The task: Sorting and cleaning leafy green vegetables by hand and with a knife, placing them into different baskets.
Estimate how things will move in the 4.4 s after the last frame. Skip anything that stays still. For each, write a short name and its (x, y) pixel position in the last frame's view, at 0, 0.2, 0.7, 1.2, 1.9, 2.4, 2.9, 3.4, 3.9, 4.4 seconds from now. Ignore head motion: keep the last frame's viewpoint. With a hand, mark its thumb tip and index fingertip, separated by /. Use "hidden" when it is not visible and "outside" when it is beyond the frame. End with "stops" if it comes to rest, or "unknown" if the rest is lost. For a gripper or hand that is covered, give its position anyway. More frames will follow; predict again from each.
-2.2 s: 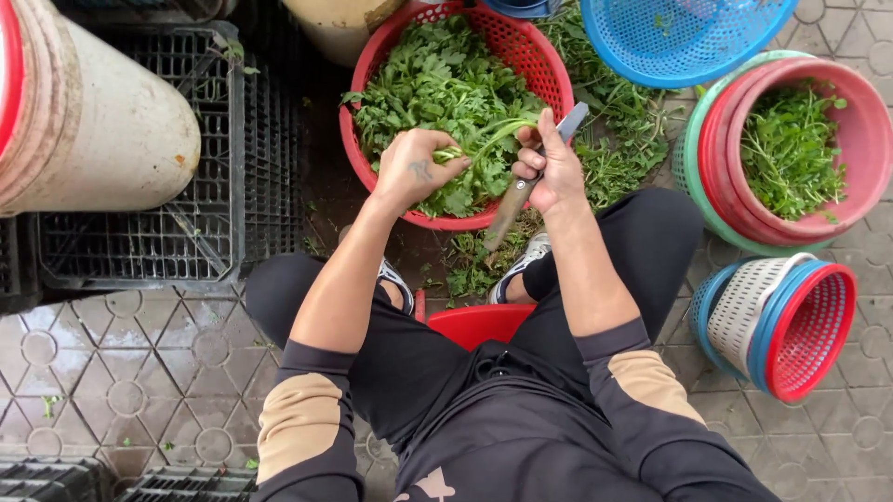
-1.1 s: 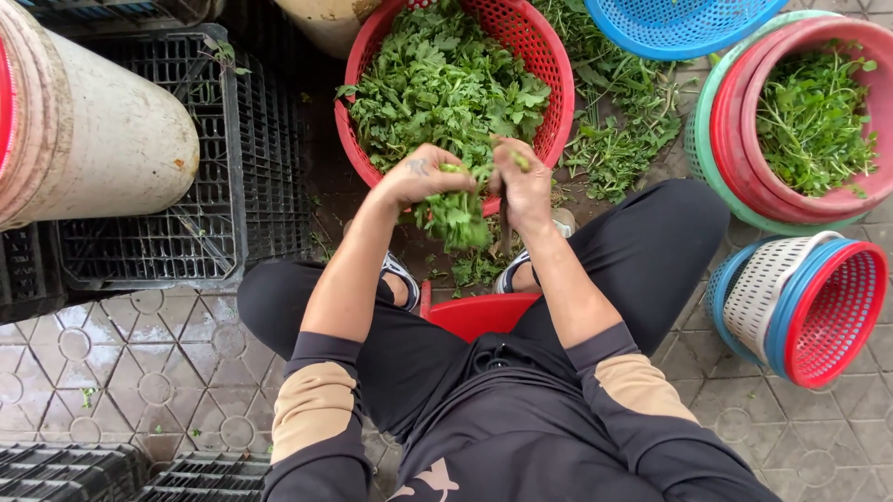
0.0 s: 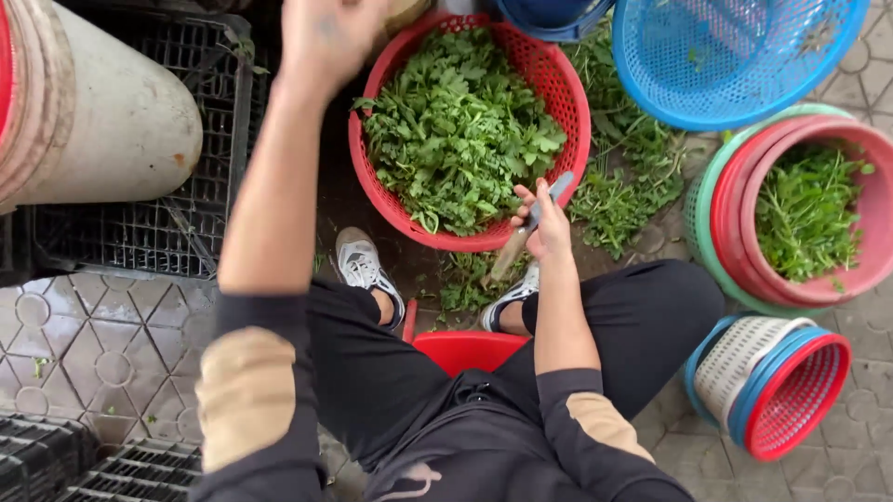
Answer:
knife with dark handle: (530, 226) (529, 234) (500, 212) (474, 193) (503, 182) (539, 169) (528, 212) (506, 267) (557, 241) (512, 250)
bunch of leafy greens: hidden hidden hidden hidden hidden (485, 168) (470, 199) (476, 220) (447, 183) (358, 147)
right hand: (542, 180)/(521, 188) (540, 185)/(535, 197) (430, 212)/(433, 208) (441, 184)/(439, 179) (472, 166)/(474, 166) (511, 131)/(514, 138) (519, 165)/(517, 175) (496, 204)/(498, 179) (619, 213)/(589, 214) (487, 193)/(487, 184)

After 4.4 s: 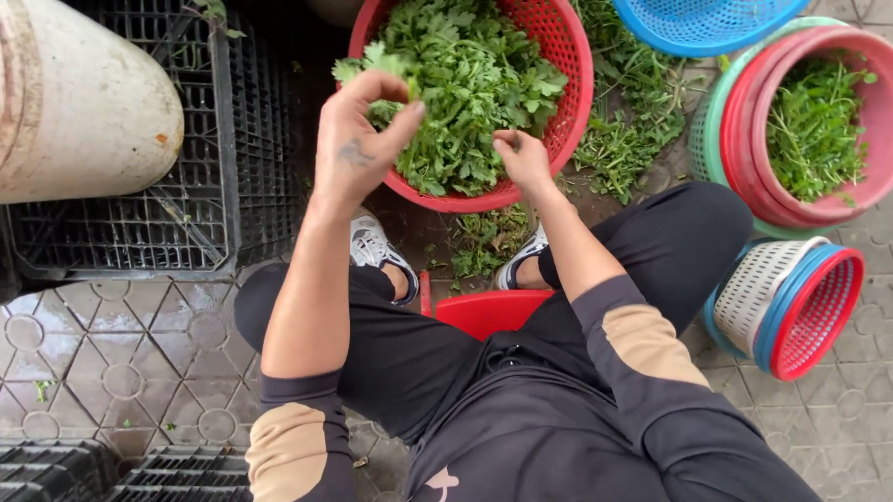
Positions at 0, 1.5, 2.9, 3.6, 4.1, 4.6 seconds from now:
knife with dark handle: (529, 195) (536, 164) (563, 193) (561, 158) (559, 125) (559, 140)
bunch of leafy greens: (380, 77) (487, 136) (487, 225) (371, 116) (353, 106) (335, 106)
left hand: (416, 102)/(408, 104) (481, 128)/(491, 122) (499, 207)/(496, 208) (384, 109)/(372, 110) (373, 80)/(355, 62) (326, 63)/(331, 67)
right hand: (498, 138)/(496, 129) (521, 106)/(523, 124) (613, 142)/(595, 157) (496, 160)/(511, 128) (512, 119)/(522, 123) (527, 103)/(540, 91)

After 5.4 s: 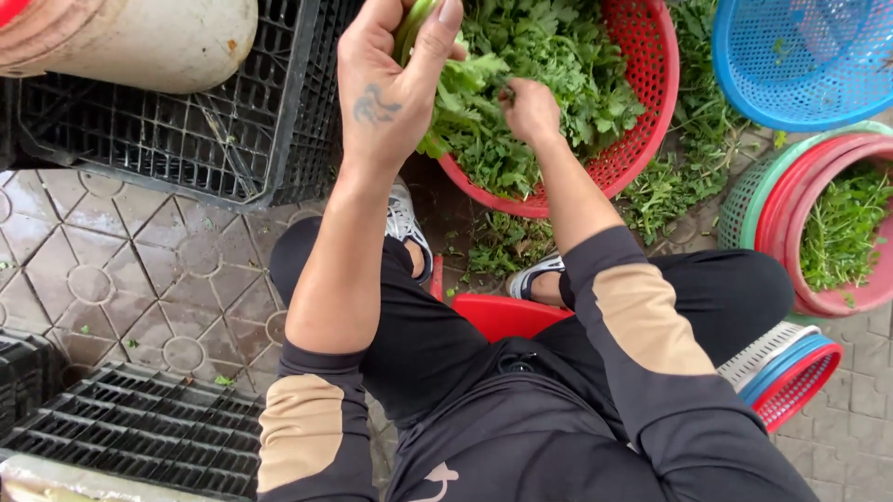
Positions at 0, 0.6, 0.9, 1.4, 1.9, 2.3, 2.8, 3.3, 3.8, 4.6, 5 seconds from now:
knife with dark handle: (625, 180) (616, 185) (606, 210) (599, 261) (597, 232) (620, 235) (609, 206) (623, 228) (591, 236) (575, 169) (569, 147)
bunch of leafy greens: (449, 77) (550, 148) (567, 177) (541, 189) (534, 214) (548, 198) (542, 203) (535, 201) (533, 205) (482, 142) (447, 127)
left hand: (454, 12)/outside (576, 132)/(568, 141) (614, 169)/(614, 153) (570, 166)/(564, 168) (570, 186)/(569, 185) (573, 158)/(576, 155) (580, 193)/(573, 183) (581, 186)/(565, 174) (568, 205)/(566, 190) (494, 88)/(507, 87) (471, 67)/(474, 71)
right hand: (503, 91)/(504, 92) (650, 121)/(641, 121) (649, 146)/(648, 134) (608, 202)/(603, 162) (659, 168)/(639, 155) (616, 189)/(610, 179) (605, 175)/(600, 170) (611, 182)/(623, 169) (587, 201)/(581, 198) (534, 149)/(529, 140) (519, 143)/(520, 135)

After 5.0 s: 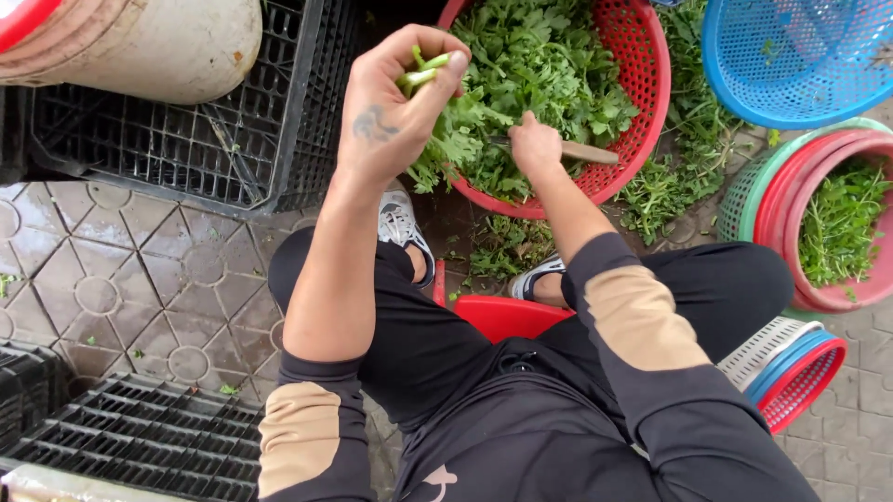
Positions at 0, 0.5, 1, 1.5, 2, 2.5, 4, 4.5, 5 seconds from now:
knife with dark handle: (565, 148) (566, 183) (578, 193) (581, 240) (616, 227) (609, 215) (554, 158) (583, 201) (578, 218)
bunch of leafy greens: (444, 119) (529, 152) (545, 162) (518, 198) (544, 195) (521, 153) (431, 60) (508, 105) (532, 186)
pale green leafy sprig: hidden hidden hidden hidden hidden hidden (524, 117) (566, 152) (574, 176)
left hand: (466, 60)/(468, 64) (540, 134)/(548, 132) (564, 158)/(561, 148) (544, 177)/(546, 180) (559, 180)/(554, 174) (541, 113)/(519, 121) outside (531, 55)/(518, 58) (591, 169)/(576, 158)
right hand: (516, 146)/(516, 138) (537, 146)/(549, 141) (554, 168)/(561, 163) (570, 179)/(572, 146) (694, 201)/(658, 209) (607, 166)/(605, 155) (542, 113)/(549, 105) (587, 156)/(593, 148) (596, 164)/(597, 158)

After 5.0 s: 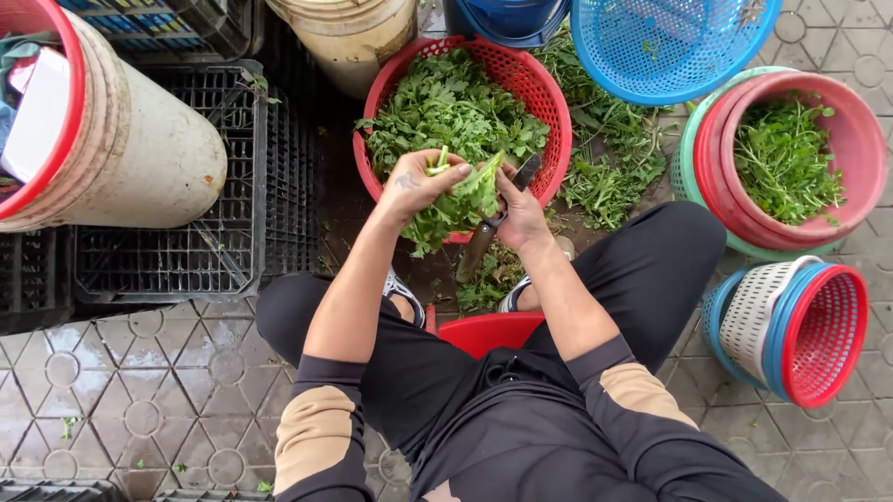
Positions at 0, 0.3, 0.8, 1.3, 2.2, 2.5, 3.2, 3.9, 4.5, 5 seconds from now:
knife with dark handle: (498, 216) (503, 224) (525, 228) (510, 245) (538, 221) (492, 230) (500, 179) (514, 169) (514, 205) (513, 234)
bunch of leafy greens: (440, 198) (447, 201) (457, 197) (459, 216) outside hidden hidden hidden hidden hidden
bunch of leafy greens: hidden hidden hidden hidden hidden hidden hidden (453, 161) (468, 179) (467, 183)
pale green leafy sprig: (481, 184) (502, 203) hidden hidden hidden hidden hidden hidden hidden hidden
left hand: (470, 168)/(463, 166) (483, 181)/(483, 166) (472, 185)/(472, 180) (481, 205)/(478, 203) outside unknown
right hand: (493, 168)/(494, 164) (499, 191)/(497, 185) (542, 164)/(497, 179) (508, 177)/(498, 171) (566, 172)/(546, 180) (483, 183)/(477, 190) (452, 176)/(455, 179) (489, 132)/(484, 128) (527, 141)/(486, 155) (487, 172)/(480, 164)

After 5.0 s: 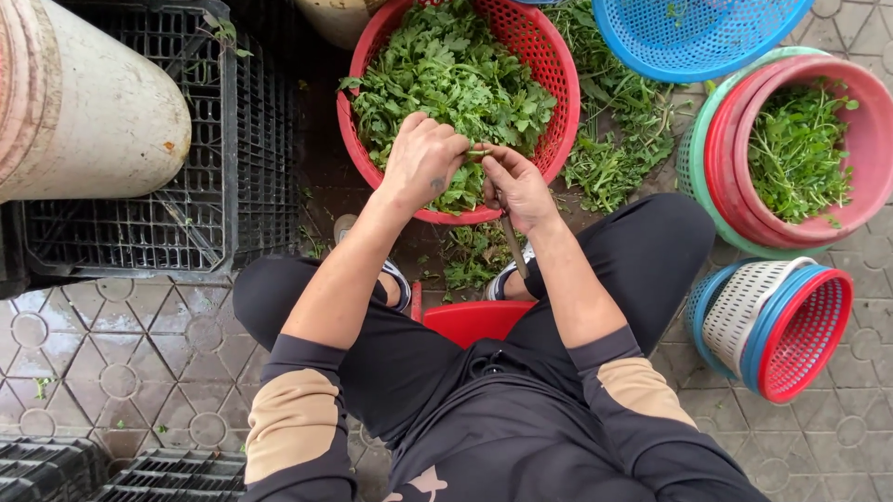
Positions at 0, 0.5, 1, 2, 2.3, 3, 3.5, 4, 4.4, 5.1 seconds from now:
knife with dark handle: (509, 230) (544, 200) (450, 148) (545, 170) (538, 166) (548, 207) (521, 202) (519, 197) (521, 165) (559, 117)
bunch of leafy greens: (463, 170) (449, 128) (335, 110) (468, 176) (466, 177) (486, 187) (456, 190) (313, 136) (265, 110) (340, 84)
left hand: (465, 157)/(462, 153) (445, 123)/(451, 115) (330, 107)/(347, 75) (479, 165)/(473, 174) (482, 168)/(474, 177) (510, 185)/(490, 191) (488, 179)/(481, 189) (304, 92)/(315, 98) (225, 66)/(240, 68) (357, 61)/(353, 60)
right hand: (486, 160)/(479, 150) (602, 147)/(576, 150) (445, 153)/(451, 146) (501, 155)/(507, 149) (519, 154)/(509, 139) (610, 139)/(584, 142) (495, 159)/(498, 156) (530, 140)/(532, 140) (512, 130)/(512, 123) (544, 57)/(556, 64)

